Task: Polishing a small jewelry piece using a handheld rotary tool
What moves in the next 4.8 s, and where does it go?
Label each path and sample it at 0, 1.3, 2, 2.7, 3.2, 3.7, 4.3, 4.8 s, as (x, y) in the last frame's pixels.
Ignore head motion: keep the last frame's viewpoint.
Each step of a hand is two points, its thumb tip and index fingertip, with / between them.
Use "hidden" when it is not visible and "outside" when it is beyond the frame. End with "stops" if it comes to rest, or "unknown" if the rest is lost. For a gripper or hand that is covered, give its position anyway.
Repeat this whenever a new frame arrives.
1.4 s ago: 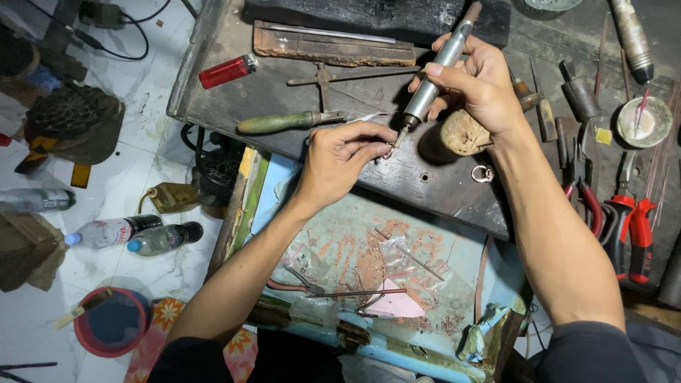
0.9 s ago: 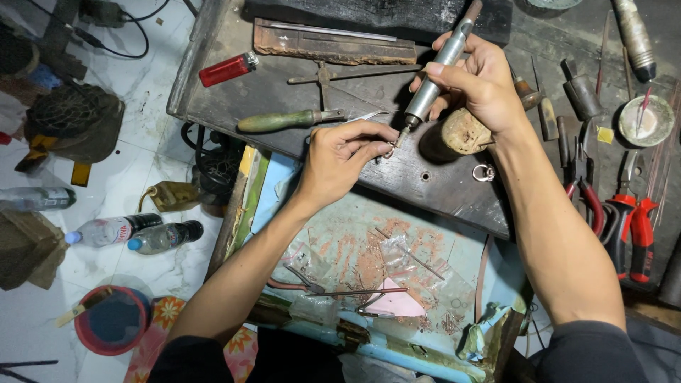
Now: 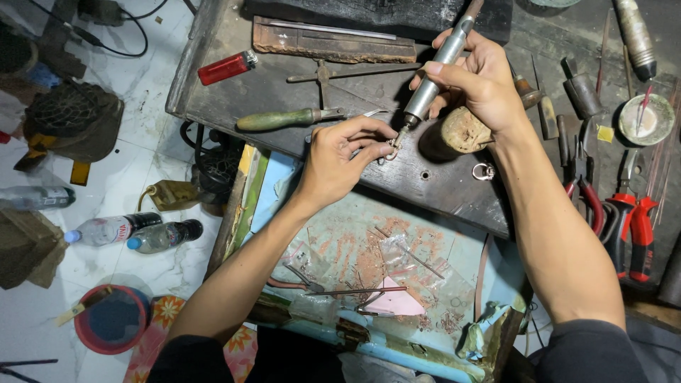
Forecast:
left hand: (392, 148)/(392, 137) (390, 145)/(388, 135) (392, 146)/(391, 137) (386, 145)/(392, 136) (389, 148)/(390, 133) (389, 149)/(390, 135) (376, 143)/(385, 129) (389, 146)/(388, 125)
right hand: (426, 69)/(437, 47) (425, 70)/(437, 47) (426, 69)/(437, 48) (425, 68)/(437, 46) (426, 68)/(435, 46) (425, 68)/(434, 46) (430, 63)/(439, 46) (436, 59)/(444, 42)

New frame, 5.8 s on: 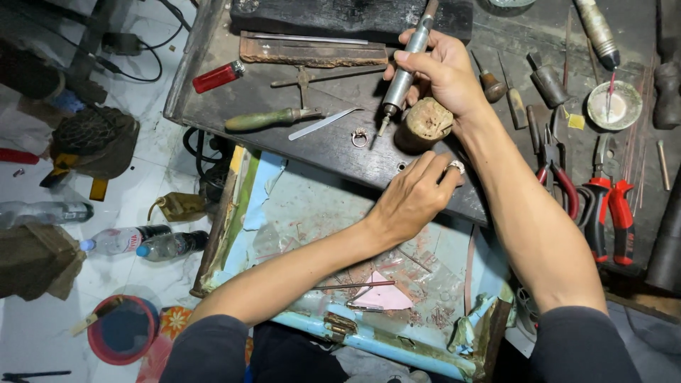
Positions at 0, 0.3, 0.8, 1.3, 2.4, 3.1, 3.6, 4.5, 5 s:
metal ring with ornate setting: (360, 138) (360, 138) (360, 133) (357, 112) (358, 121) stops
left hand: (459, 176)/(447, 181) (424, 191)/(420, 191) (368, 134)/(366, 122) (359, 116)/(357, 102) (358, 123)/(353, 116) (359, 128)/(354, 122) stops
right hand: (398, 55)/(403, 43) (397, 55)/(403, 42) (400, 50)/(406, 40) (396, 61)/(401, 40) (391, 70)/(405, 46) (390, 69)/(405, 47) (392, 67)/(410, 44) (392, 62)/(410, 42) (392, 61)/(411, 41)

